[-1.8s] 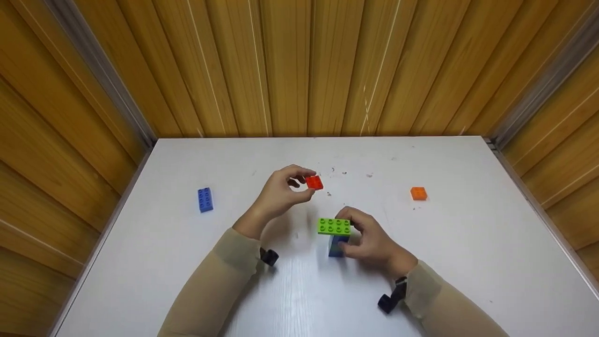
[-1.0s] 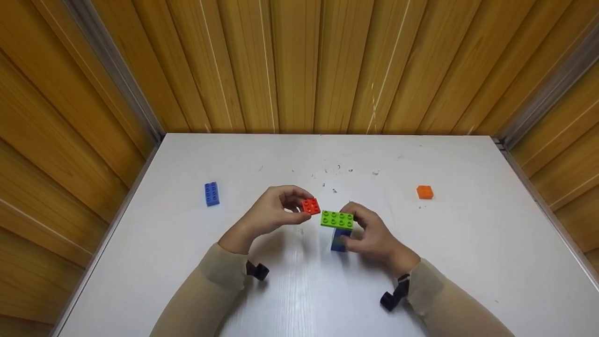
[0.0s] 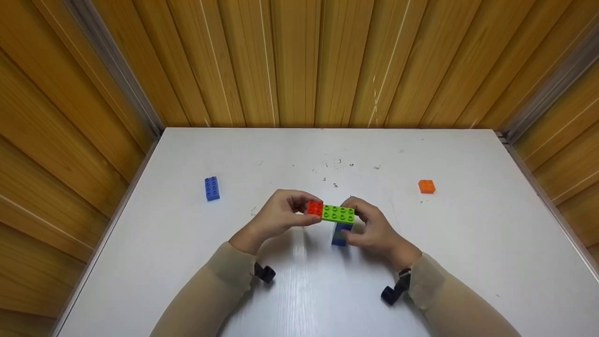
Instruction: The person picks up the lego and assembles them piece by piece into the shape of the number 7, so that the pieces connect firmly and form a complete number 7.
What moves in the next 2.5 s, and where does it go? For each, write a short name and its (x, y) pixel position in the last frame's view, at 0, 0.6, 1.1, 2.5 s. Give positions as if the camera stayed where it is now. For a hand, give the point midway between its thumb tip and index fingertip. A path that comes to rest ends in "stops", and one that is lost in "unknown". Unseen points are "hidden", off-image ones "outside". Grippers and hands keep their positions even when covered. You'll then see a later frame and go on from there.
small red lego plate: (314, 209) (313, 210) (306, 213) (289, 227)
blue and green lego tower with lime plate: (341, 225) (339, 224) (331, 227) (318, 240)
left hand: (326, 216) (328, 217) (323, 220) (304, 236)
right hand: (345, 228) (343, 226) (336, 229) (289, 157)

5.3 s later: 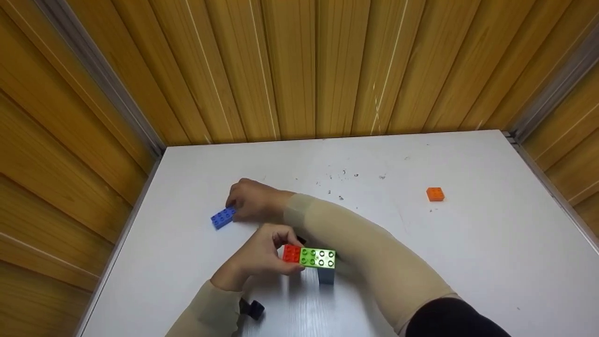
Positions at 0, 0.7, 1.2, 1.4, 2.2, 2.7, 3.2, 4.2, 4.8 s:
small red lego plate: (292, 254) (292, 252) (294, 251) (295, 250) (296, 246) (302, 236) (305, 222) (306, 230) hidden
blue and green lego tower with lime plate: (325, 267) (324, 265) (326, 263) (327, 263) (327, 256) (332, 248) (335, 236) stops
long blue lego brick: (224, 217) (251, 208) (281, 197) (290, 198) (317, 213) (321, 215) (324, 210) (313, 223) (311, 225)
left hand: (305, 263) (306, 260) (310, 260) (311, 259) (313, 254) (318, 244) (323, 229) (323, 233) (322, 234)
right hand: (235, 217) (264, 207) (294, 198) (303, 199) (331, 217) (334, 218) (337, 213) (324, 222) (323, 232)

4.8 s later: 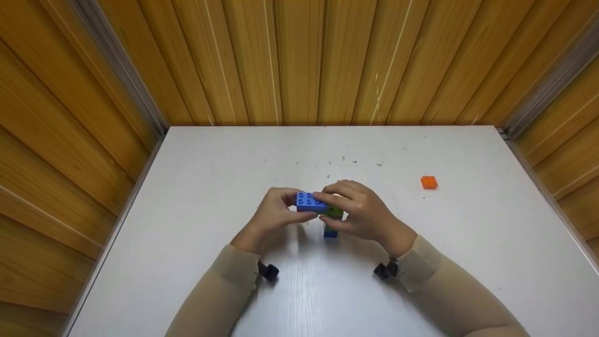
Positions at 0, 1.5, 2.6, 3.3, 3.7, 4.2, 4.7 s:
right hand: (322, 210) (323, 211) (356, 176) (448, 155) (444, 174) (436, 185) (431, 182)

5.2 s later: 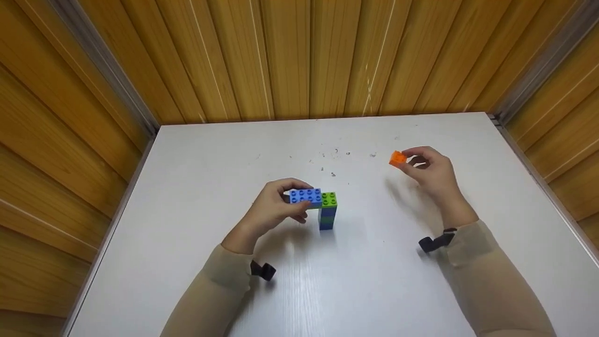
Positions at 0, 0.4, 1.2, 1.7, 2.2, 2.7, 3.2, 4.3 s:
orange square lego brick: (398, 159) (382, 165) (354, 183) (338, 191) (332, 195) stops
right hand: (405, 163) (390, 169) (362, 188) (345, 195) (338, 197) (335, 197) (332, 197) (329, 199)

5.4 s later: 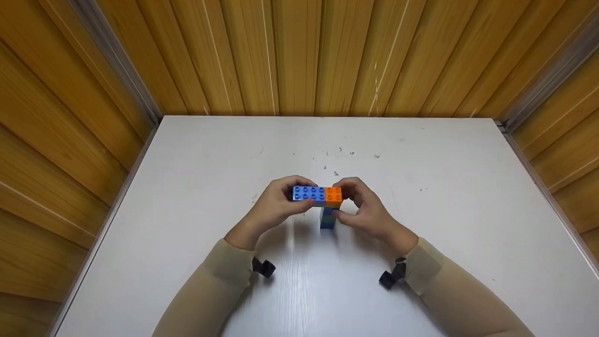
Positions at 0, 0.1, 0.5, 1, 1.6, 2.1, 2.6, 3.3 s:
small red lego plate: hidden hidden hidden (307, 196) (306, 188) (307, 172) (313, 161) (316, 164)
blue and green lego tower with lime plate: (329, 211) (330, 211) (331, 209) (333, 207) (333, 203) (334, 192) (337, 182) (340, 182)
long blue lego brick: (309, 195) (309, 194) (312, 193) (314, 186) (313, 177) (313, 164) (318, 155) (321, 160)
orange square lego brick: (333, 196) (333, 195) (336, 192) (338, 186) (335, 177) (333, 164) (337, 155) (337, 160)
left hand: (322, 199) (321, 199) (315, 195) (308, 191) (308, 184) (308, 170) (315, 162) (317, 168)
right hand: (339, 203) (339, 203) (341, 199) (342, 192) (342, 184) (343, 174) (345, 167) (346, 170)

